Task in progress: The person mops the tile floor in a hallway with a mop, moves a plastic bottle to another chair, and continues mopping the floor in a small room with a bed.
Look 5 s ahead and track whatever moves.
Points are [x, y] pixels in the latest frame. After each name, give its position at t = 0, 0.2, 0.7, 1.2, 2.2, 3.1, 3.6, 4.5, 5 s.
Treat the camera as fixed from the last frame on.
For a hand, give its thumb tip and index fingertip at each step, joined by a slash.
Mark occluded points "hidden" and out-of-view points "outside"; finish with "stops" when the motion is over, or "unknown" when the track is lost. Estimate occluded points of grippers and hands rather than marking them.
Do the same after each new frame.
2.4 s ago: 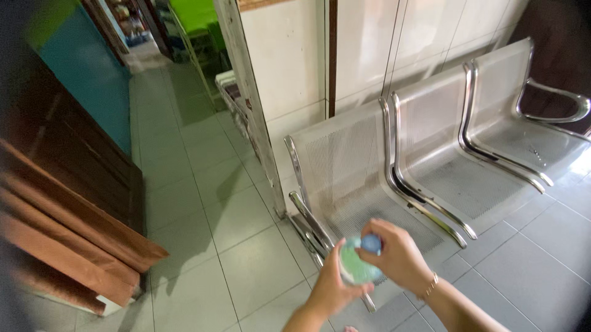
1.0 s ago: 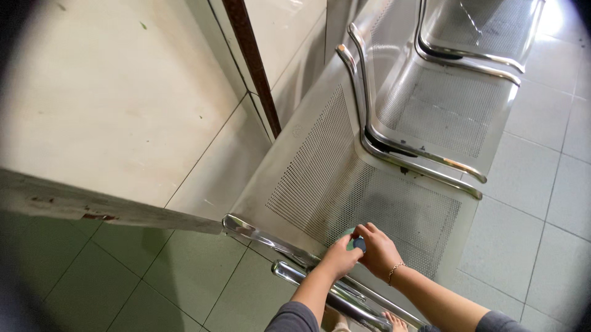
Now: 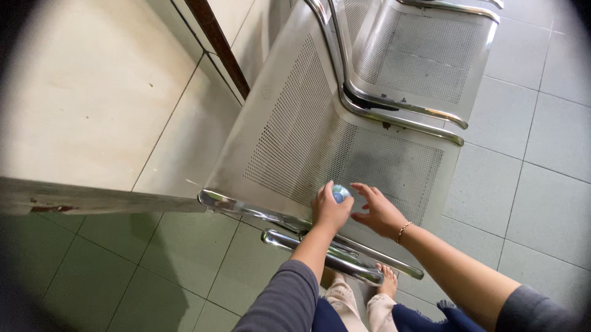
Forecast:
green plastic bottle with blue cap: [339, 195] [345, 193] [351, 198] [351, 198] hidden hidden hidden hidden hidden
left hand: [350, 199]/[330, 181] [357, 195]/[335, 174] [393, 202]/[380, 170] outside unknown
right hand: [351, 215]/[349, 182] [359, 206]/[363, 174] [400, 210]/[410, 179] outside unknown

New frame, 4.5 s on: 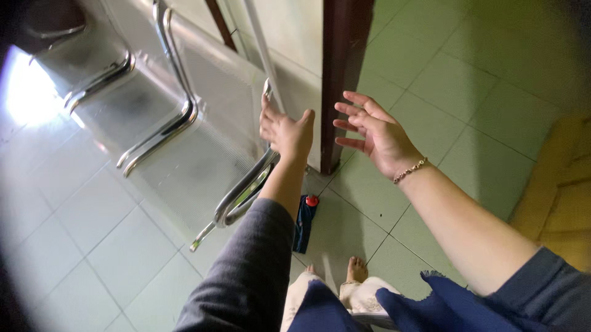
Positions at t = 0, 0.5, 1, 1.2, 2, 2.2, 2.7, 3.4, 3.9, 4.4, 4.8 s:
mop with grey handle and dark blue head: [275, 88] [275, 88] [275, 88] [275, 88] [297, 106] [309, 103] [385, 97] outside outside [536, 246] [415, 153]
left hand: [312, 115]/[259, 97] [291, 105]/[245, 91] [287, 102]/[257, 90] [285, 99]/[256, 85] [290, 94]/[280, 88] [301, 100]/[293, 96] [375, 106]/[385, 102] outside outside outside [457, 155]/[462, 138]
right hand: [353, 118]/[345, 95] [300, 108]/[295, 89] [285, 108]/[285, 87] [287, 108]/[286, 89] [292, 109]/[284, 89] [289, 93]/[287, 72] outside unknown

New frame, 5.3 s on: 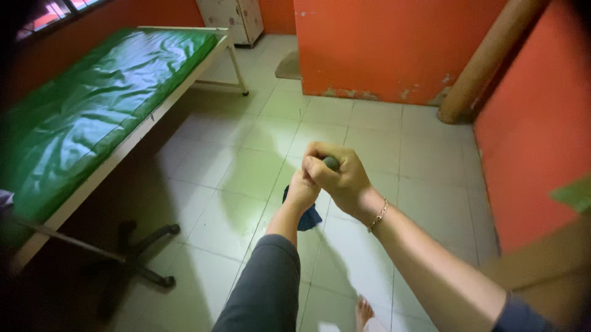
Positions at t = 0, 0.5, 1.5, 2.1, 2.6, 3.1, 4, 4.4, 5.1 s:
mop with grey handle and dark blue head: [308, 184] [323, 124] [255, 26] [248, 12] outside outside outside outside outside
left hand: [322, 175]/[321, 175] [333, 127]/[335, 124] [272, 39]/[274, 40] [264, 32]/[265, 29] [268, 8]/[269, 6] outside outside outside [274, 6]/[274, 5]
right hand: [310, 167]/[311, 179] [331, 97]/[333, 106] outside outside outside outside outside outside outside

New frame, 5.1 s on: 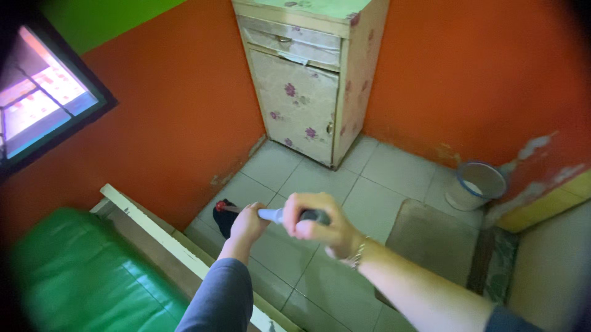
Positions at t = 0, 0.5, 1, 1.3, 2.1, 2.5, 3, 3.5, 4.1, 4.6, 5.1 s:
mop with grey handle and dark blue head: [262, 214] [232, 197] [222, 202] [213, 181] [233, 186] [260, 244] [249, 165] [259, 133] [298, 145] [397, 125] [374, 95]
left hand: [269, 217]/[266, 210] [251, 200]/[247, 195] [266, 208]/[258, 216] [241, 193]/[231, 201] [261, 192]/[255, 197] [286, 227]/[289, 220] [264, 171]/[261, 153] [266, 150]/[267, 140] [296, 163]/[290, 156] [391, 151]/[383, 160] [382, 121]/[369, 130]
right hand: [303, 227]/[301, 231] [257, 157]/[251, 171] [146, 30]/[157, 70] [183, 121]/[186, 129] [159, 28]/[176, 68] [93, 113]/[126, 148] [226, 72]/[231, 86] [270, 62]/[269, 73] [337, 107]/[332, 114] outside/[445, 21] outside

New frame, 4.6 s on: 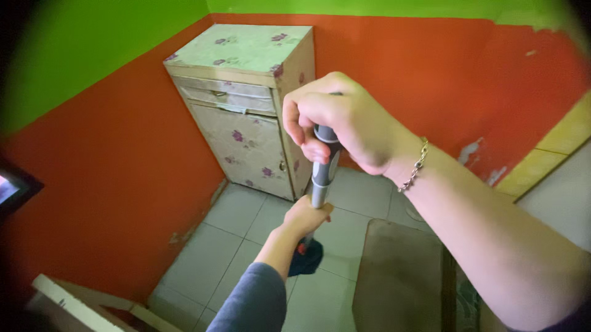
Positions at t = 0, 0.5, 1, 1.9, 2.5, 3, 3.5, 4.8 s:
mop with grey handle and dark blue head: [318, 202] [294, 171] [211, 160] [247, 176] [311, 148] [338, 151] [386, 154] [400, 169]
left hand: [331, 209]/[326, 218] [317, 180]/[309, 188] [238, 174]/[239, 175] [266, 192]/[262, 187] [331, 165]/[333, 166] [358, 157]/[358, 159] [395, 170]/[391, 157] [411, 170]/[403, 172]
right hand: [306, 121]/[307, 145] [266, 103]/[271, 112] [188, 110]/[190, 116] [241, 170]/[240, 173] [295, 85]/[295, 98] [338, 129]/[338, 132] [400, 131]/[393, 139] [450, 92]/[425, 109]

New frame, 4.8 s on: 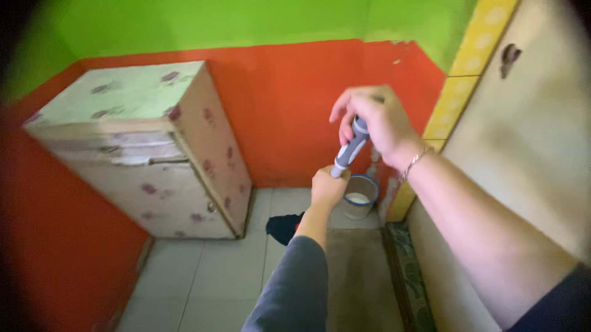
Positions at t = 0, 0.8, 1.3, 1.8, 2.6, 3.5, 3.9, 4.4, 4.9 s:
mop with grey handle and dark blue head: [336, 173] [217, 241] [190, 281] outside outside outside outside [421, 247] [413, 174]
left hand: [348, 170]/[343, 172] [252, 210]/[251, 221] [234, 241]/[234, 251] [304, 307]/[298, 324] outside outside outside [416, 246]/[410, 253] [412, 191]/[406, 196]
right hand: [351, 103]/[337, 120] [83, 117]/[98, 138] [3, 157]/[29, 167] [88, 249]/[99, 276] unknown

